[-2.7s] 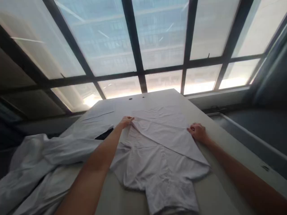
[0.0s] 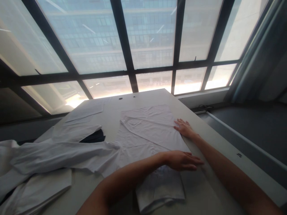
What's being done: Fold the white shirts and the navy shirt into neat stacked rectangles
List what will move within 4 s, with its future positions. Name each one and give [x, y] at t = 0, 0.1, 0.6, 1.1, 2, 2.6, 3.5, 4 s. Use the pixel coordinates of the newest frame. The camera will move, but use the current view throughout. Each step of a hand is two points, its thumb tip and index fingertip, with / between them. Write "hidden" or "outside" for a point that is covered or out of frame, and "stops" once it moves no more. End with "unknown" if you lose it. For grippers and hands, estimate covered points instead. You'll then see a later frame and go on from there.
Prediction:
left hand: [196, 169]/[206, 163] [190, 151]/[196, 146] [193, 168]/[202, 159] [194, 169]/[201, 165] [144, 122]/[144, 117] [144, 121]/[143, 117] [145, 122]/[145, 118] [140, 119]/[141, 116]
right hand: [175, 126]/[174, 121] [175, 125]/[174, 121] [178, 122]/[175, 119] [164, 134]/[163, 127] [166, 134]/[164, 126] [177, 127]/[178, 121] [165, 140]/[164, 131] [168, 142]/[166, 134]

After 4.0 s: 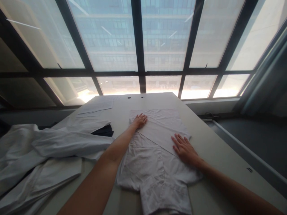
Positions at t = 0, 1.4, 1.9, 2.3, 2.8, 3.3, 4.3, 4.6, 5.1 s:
left hand: [147, 120]/[148, 116] [143, 119]/[140, 115] [169, 133]/[165, 125] [168, 132]/[165, 125] [168, 133]/[170, 126] [174, 144]/[180, 139] stops
right hand: [173, 146]/[172, 137] [175, 145]/[175, 136] [175, 146]/[174, 136] [186, 138]/[188, 132] [192, 134]/[190, 132] [190, 135]/[190, 133] [182, 137]/[184, 131] [188, 135]/[191, 130] [178, 141]/[179, 133]

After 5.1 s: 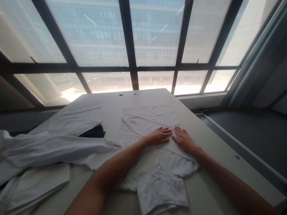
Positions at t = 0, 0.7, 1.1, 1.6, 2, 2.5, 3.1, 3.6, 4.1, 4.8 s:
left hand: [170, 141]/[175, 134] [149, 123]/[148, 118] [149, 123]/[148, 118] unknown
right hand: [173, 137]/[173, 129] [175, 135]/[177, 128] [169, 152]/[164, 140] [174, 158]/[168, 146] [158, 173]/[150, 157] [159, 166]/[151, 155] [159, 161]/[153, 149] [159, 161]/[154, 150] [160, 158]/[156, 149] [130, 154]/[125, 147]

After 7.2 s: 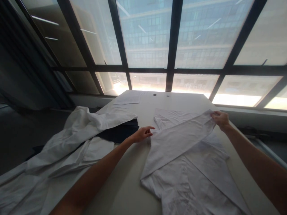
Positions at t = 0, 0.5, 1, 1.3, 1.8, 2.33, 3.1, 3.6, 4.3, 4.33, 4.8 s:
white long-sleeved turtleneck shirt: [185, 155] [182, 154] [181, 154] [180, 153] [182, 154] [183, 155] [182, 153] [180, 153] stops
left hand: [153, 134]/[155, 130] [150, 134]/[153, 132] [150, 133]/[152, 131] [152, 134]/[153, 131] [157, 143]/[162, 137] [150, 176]/[159, 161] [149, 139]/[151, 140] [149, 124]/[151, 122] [165, 115]/[162, 115] stops
right hand: [210, 115]/[211, 114] [206, 118]/[207, 119] unknown

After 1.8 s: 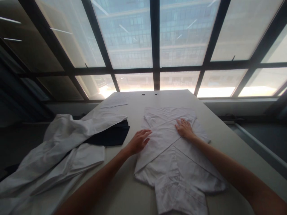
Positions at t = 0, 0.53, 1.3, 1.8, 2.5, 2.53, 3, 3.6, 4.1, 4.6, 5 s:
left hand: [149, 139]/[153, 133] [144, 171]/[151, 156] [140, 137]/[143, 138] [139, 123]/[141, 121] [154, 113]/[152, 113] [154, 113]/[152, 113] [154, 112]/[152, 111] [160, 119]/[160, 115] [157, 116]/[157, 112] [157, 139]/[159, 131] [152, 143]/[152, 133]

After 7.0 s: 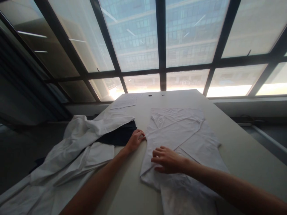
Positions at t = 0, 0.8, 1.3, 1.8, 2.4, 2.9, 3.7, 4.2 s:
white long-sleeved turtleneck shirt: [178, 148] [179, 147] [176, 149] [178, 146] [175, 134] [175, 136] [175, 135] [176, 134]
left hand: [145, 136]/[145, 137] [142, 140]/[148, 139] [155, 149]/[157, 139] [155, 151]/[159, 141] [155, 140]/[158, 132] [167, 131]/[168, 126] [168, 133]/[168, 126] [158, 128]/[156, 123]
right hand: [155, 168]/[154, 163] [151, 170]/[152, 170] [168, 145]/[166, 137] [194, 140]/[195, 132] [189, 127]/[189, 121] [169, 128]/[168, 122] [186, 117]/[187, 112] [190, 124]/[191, 119]

